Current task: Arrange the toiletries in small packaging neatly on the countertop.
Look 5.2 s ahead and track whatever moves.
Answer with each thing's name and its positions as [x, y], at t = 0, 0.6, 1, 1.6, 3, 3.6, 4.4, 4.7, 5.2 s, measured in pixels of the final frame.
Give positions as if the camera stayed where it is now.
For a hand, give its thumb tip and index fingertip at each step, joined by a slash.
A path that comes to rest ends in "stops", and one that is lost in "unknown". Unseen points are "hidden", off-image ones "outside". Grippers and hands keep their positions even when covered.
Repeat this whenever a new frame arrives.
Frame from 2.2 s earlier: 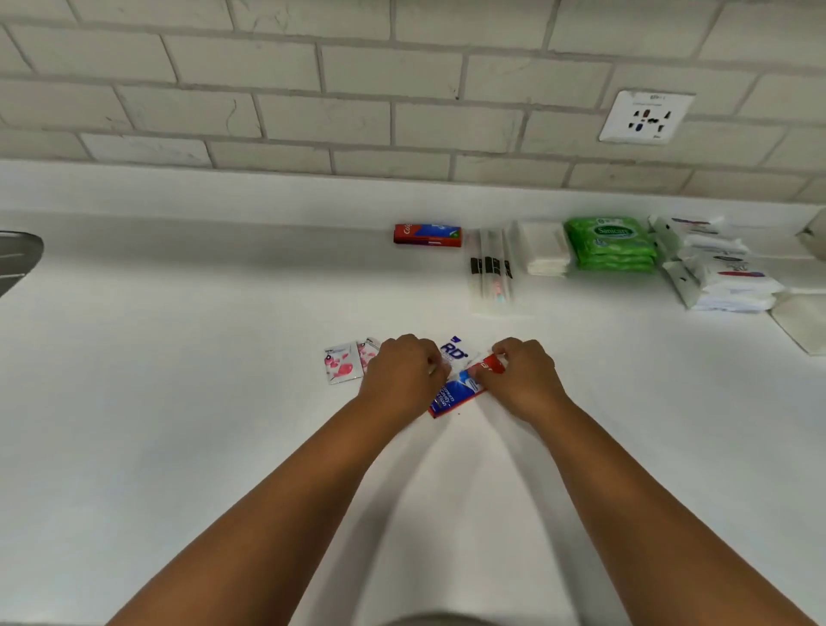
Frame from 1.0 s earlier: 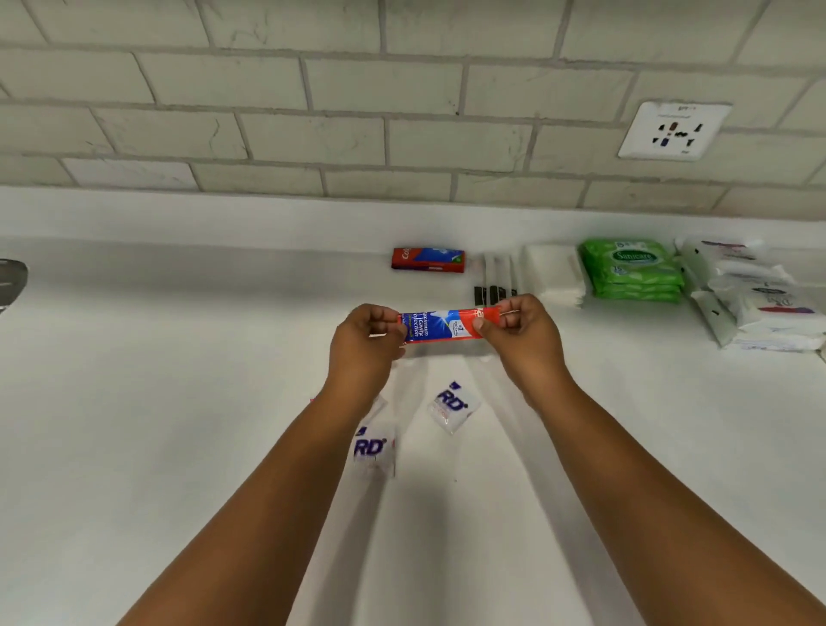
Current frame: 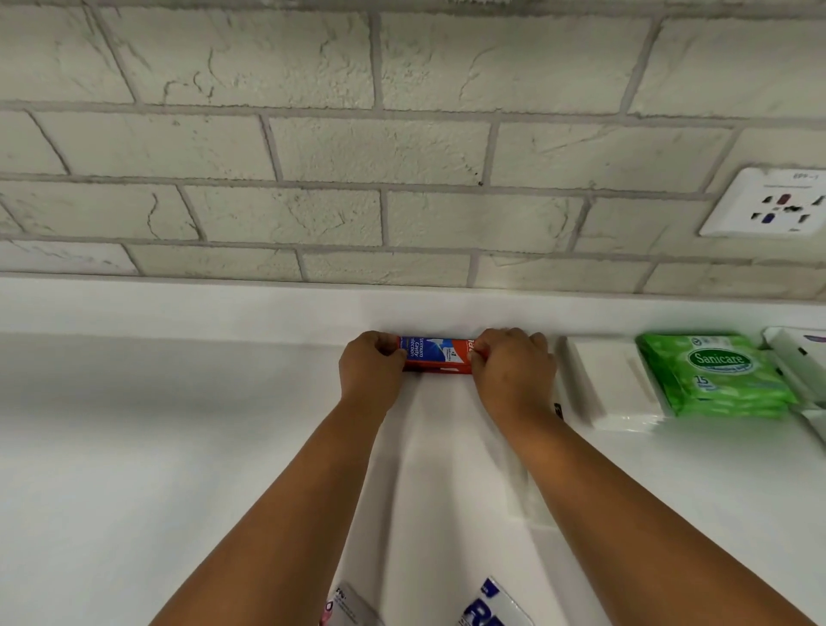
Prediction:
white RD sachet: [493, 611] [493, 611] outside [468, 584] [408, 397] stops
white RD sachet: outside outside outside outside outside outside outside [446, 483] [444, 400]
left hand: [399, 349]/[396, 341] [392, 404]/[398, 407] [461, 574]/[459, 559] [452, 577]/[448, 566] [366, 409]/[365, 406] outside outside/[413, 599] [411, 471]/[406, 445] [405, 404]/[403, 393]
right hand: [478, 345]/[483, 341] [491, 423]/[488, 426] [495, 602]/[512, 572] [471, 594]/[487, 570] [413, 420]/[418, 419] outside outside/[441, 608] [455, 479]/[472, 456] [456, 388]/[465, 373]

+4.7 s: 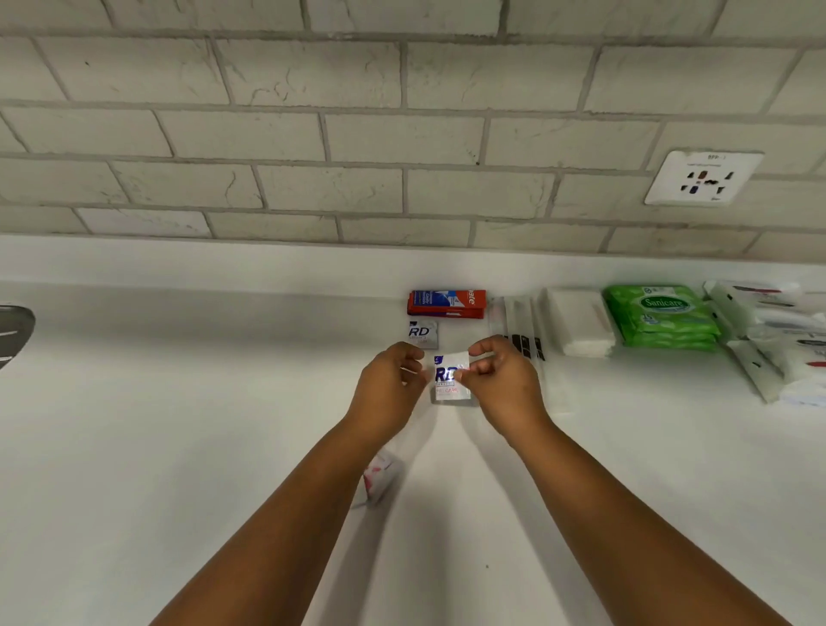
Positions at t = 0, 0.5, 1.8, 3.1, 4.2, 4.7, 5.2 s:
white RD sachet: [450, 377] [450, 335] stops
pink and white sachet: [382, 472] [382, 472] [382, 472] [410, 415] [419, 330] stops
left hand: [425, 370]/[422, 354] [419, 334]/[418, 329] [375, 387]/[376, 386] [389, 414]/[387, 398] [413, 328]/[408, 328] [393, 330]/[387, 334] [331, 422]/[334, 422]
right hand: [457, 375]/[469, 358] [459, 324]/[466, 314] [412, 402]/[421, 397] [421, 412]/[421, 392] [431, 322]/[435, 317] [422, 328]/[424, 335] [364, 432]/[359, 424]

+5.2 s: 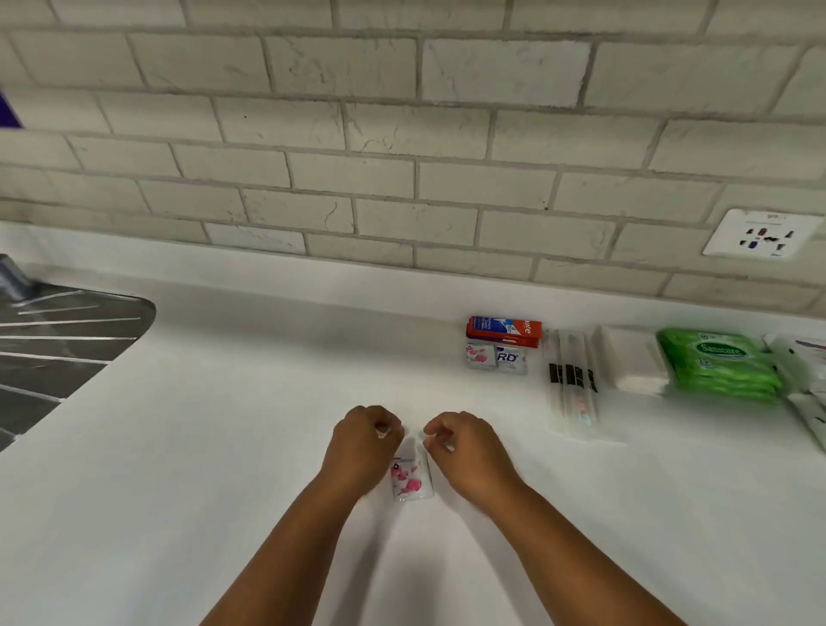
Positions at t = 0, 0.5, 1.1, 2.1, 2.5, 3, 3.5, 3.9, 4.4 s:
pink and white sachet: [410, 476] [408, 476] [442, 438] [508, 357] stops
left hand: [398, 423]/[400, 424] [414, 479]/[396, 443] [438, 444]/[434, 419] [482, 364]/[480, 352] [481, 364]/[479, 350] [480, 362]/[479, 350] [484, 356]/[481, 340] [564, 407]/[559, 385] [570, 408]/[569, 389]
right hand: [427, 435]/[423, 428] [417, 473]/[418, 436] [445, 443]/[451, 421] [512, 351]/[518, 340] [511, 352]/[512, 340] [502, 361]/[501, 350] [525, 365]/[527, 347] [583, 404]/[576, 393] [587, 405]/[582, 396]

